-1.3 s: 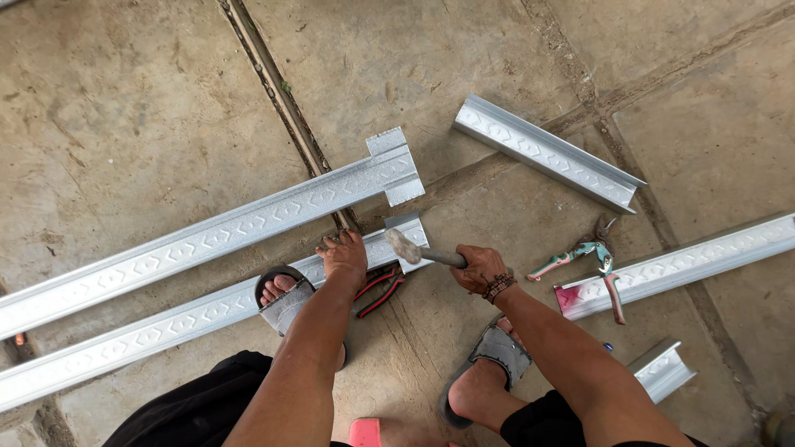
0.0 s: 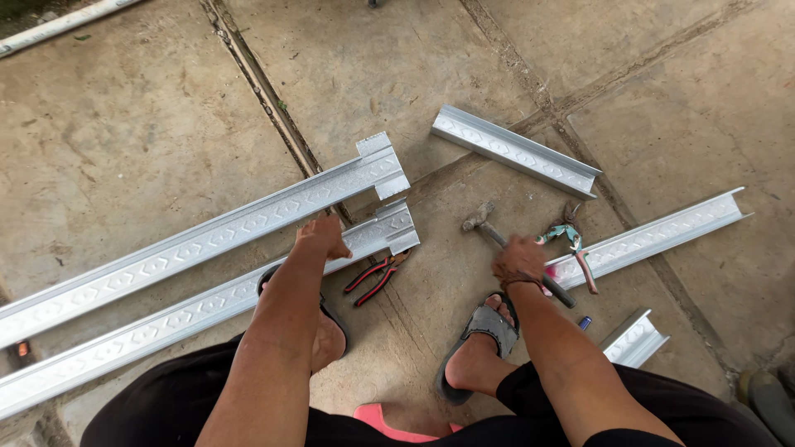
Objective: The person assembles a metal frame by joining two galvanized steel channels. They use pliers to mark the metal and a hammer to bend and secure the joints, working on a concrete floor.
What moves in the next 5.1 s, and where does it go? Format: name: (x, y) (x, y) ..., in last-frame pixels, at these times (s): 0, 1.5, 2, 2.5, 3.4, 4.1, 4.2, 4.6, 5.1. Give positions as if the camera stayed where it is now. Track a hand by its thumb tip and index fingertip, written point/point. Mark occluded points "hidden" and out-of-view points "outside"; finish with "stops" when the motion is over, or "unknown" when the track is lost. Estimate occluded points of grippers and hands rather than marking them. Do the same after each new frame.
long galvanized steel channel with end tabs: (205, 312) (249, 289) (223, 309) (250, 316) (241, 322) (242, 304) (237, 302) (233, 301) (227, 305)
red and black pliers: (378, 276) (430, 323) (426, 313) stops
left hand: (352, 259)/(335, 223) (322, 274)/(312, 222) (333, 287)/(315, 255) (335, 295)/(319, 271) (332, 295)/(324, 267) (359, 281)/(326, 243) (357, 272)/(322, 234) (353, 268)/(322, 238) (332, 280)/(320, 241)
right hand: (501, 253)/(511, 244) (421, 282)/(426, 289) (358, 269)/(356, 278) (362, 277)/(358, 280) (400, 309)/(404, 312) (447, 275)/(450, 270) (478, 269)/(494, 254) (508, 272)/(526, 256) (411, 326)/(438, 298)

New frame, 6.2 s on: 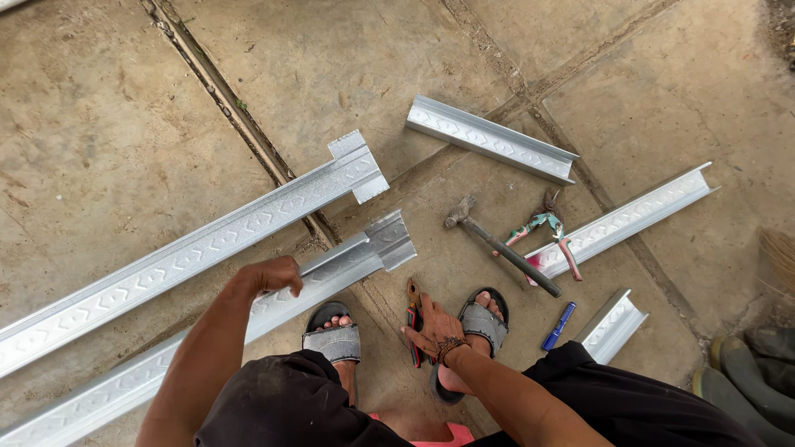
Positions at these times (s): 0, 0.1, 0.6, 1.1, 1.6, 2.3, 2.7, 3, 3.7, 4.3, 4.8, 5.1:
long galvanized steel channel with end tabs: (258, 320) (260, 324) (210, 351) (210, 348) (211, 349) (213, 347) (209, 345) (209, 346) (207, 340) (207, 338) (209, 337) (213, 341)
hammer with dark handle: (501, 248) (501, 248) (501, 248) (498, 254) (453, 252) (432, 264) (428, 257) (431, 257) (421, 248) (420, 238) (419, 263) (437, 247)
left hand: (304, 296)/(301, 295) (313, 289)/(307, 291) (350, 300)/(316, 249) (355, 299)/(324, 262) (352, 296)/(322, 262) (348, 301)/(322, 265) (344, 298)/(319, 262) (346, 299)/(318, 264) (341, 295)/(315, 255) (343, 295)/(316, 250) (345, 289)/(316, 250) (348, 295)/(319, 259)
right hand: (403, 329)/(424, 294) (402, 332)/(425, 295) (479, 262)/(504, 241) (501, 270)/(509, 264) (449, 263)/(469, 272) (432, 277)/(454, 269) (424, 266)/(446, 262) (428, 270)/(450, 262) (418, 254)/(440, 259) (416, 248)/(436, 264) (415, 269)/(434, 280) (438, 258)/(454, 273)

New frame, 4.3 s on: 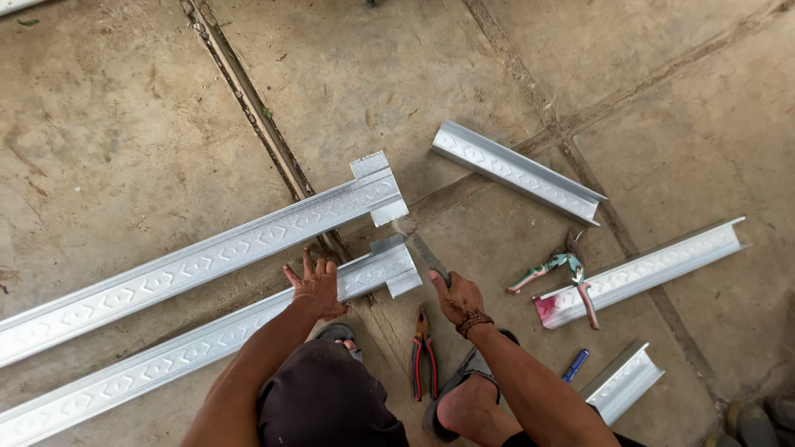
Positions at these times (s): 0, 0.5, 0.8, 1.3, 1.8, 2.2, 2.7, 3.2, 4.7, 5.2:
hammer with dark handle: (435, 264) (430, 288) (451, 275) (440, 291) (430, 285) (431, 290) (439, 275) (452, 272) (418, 276) (441, 273)
left hand: (349, 313)/(327, 263) (352, 307)/(327, 263) (354, 314)/(329, 273) (361, 317)/(332, 272) (362, 318)/(329, 281) stops
right hand: (429, 274)/(447, 290) (426, 294)/(443, 306) (450, 286)/(464, 302) (436, 299)/(457, 313) (425, 294)/(447, 298) (433, 298)/(443, 295) (442, 281)/(452, 288) (453, 281)/(465, 300) (415, 282)/(436, 294) (439, 277)/(454, 293)

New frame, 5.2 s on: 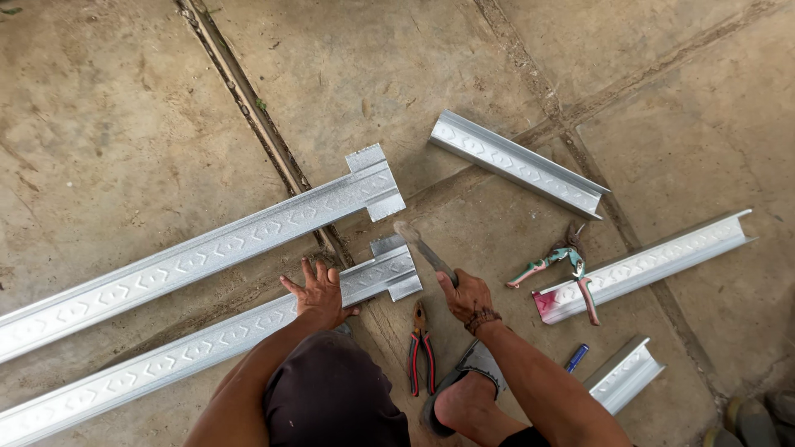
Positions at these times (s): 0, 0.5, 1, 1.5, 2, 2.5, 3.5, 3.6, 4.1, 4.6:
left hand: (359, 310)/(326, 274) (359, 312)/(326, 276) (359, 310)/(327, 272) (361, 310)/(331, 265) (339, 318)/(339, 279) stops
right hand: (437, 270)/(453, 286) (434, 276)/(453, 290) (436, 276)/(455, 297) (438, 282)/(454, 304) (443, 283)/(461, 303) (434, 274)/(455, 285) (441, 263)/(454, 278) (437, 269)/(455, 284) stops

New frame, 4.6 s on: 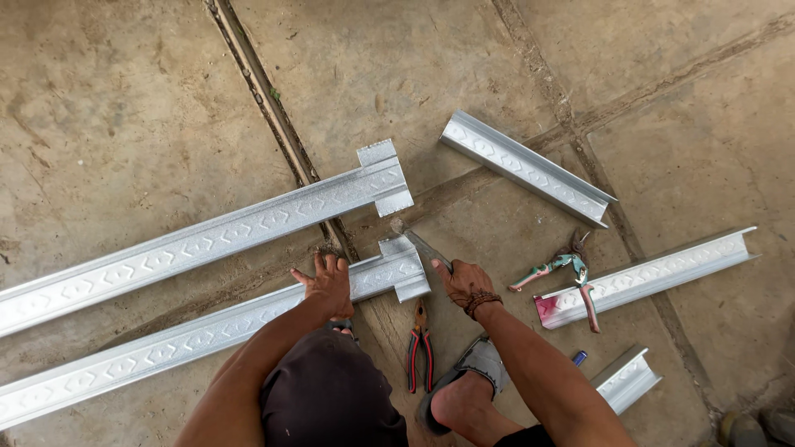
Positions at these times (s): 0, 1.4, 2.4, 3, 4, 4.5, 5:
long galvanized steel channel with end tabs: (211, 335) (214, 336) (214, 333) (212, 333) (215, 317) stops
hammer with dark handle: (436, 257) (443, 255) (436, 258) (427, 258) (455, 292) (456, 293) (463, 288)
left hand: (340, 310)/(337, 272) (339, 311)/(337, 271) (340, 312)/(336, 272) (342, 310)/(338, 272) (357, 289)/(342, 253) stops
right hand: (435, 264)/(456, 285) (441, 261)/(459, 280) (438, 266)/(457, 281) (424, 261)/(444, 275) (457, 303)/(478, 313) (457, 300)/(472, 304) (461, 299)/(485, 312)

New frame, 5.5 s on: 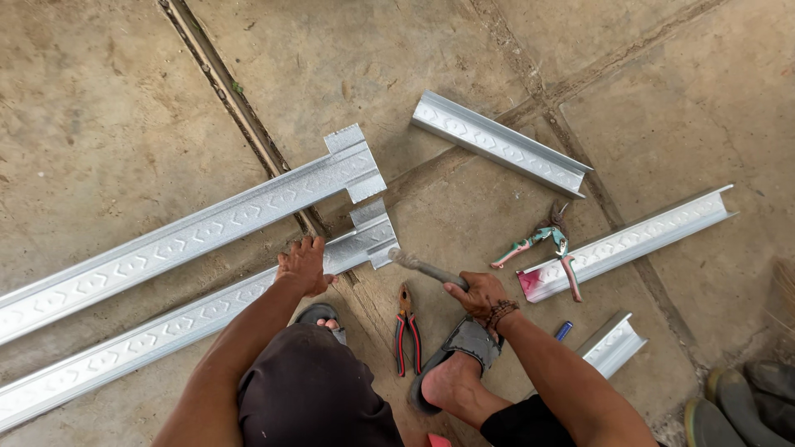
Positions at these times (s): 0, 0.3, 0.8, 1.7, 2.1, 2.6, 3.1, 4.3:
hammer with dark handle: (443, 276) (436, 274) (434, 269) (434, 286) (449, 273) (449, 277) (472, 256) (466, 271)
right hand: (445, 284)/(463, 289) (435, 279)/(452, 283) (434, 278)/(455, 290) (425, 293)/(451, 298) (442, 280)/(467, 290) (447, 282)/(470, 296) (468, 261)/(486, 280) (438, 262)/(451, 246)

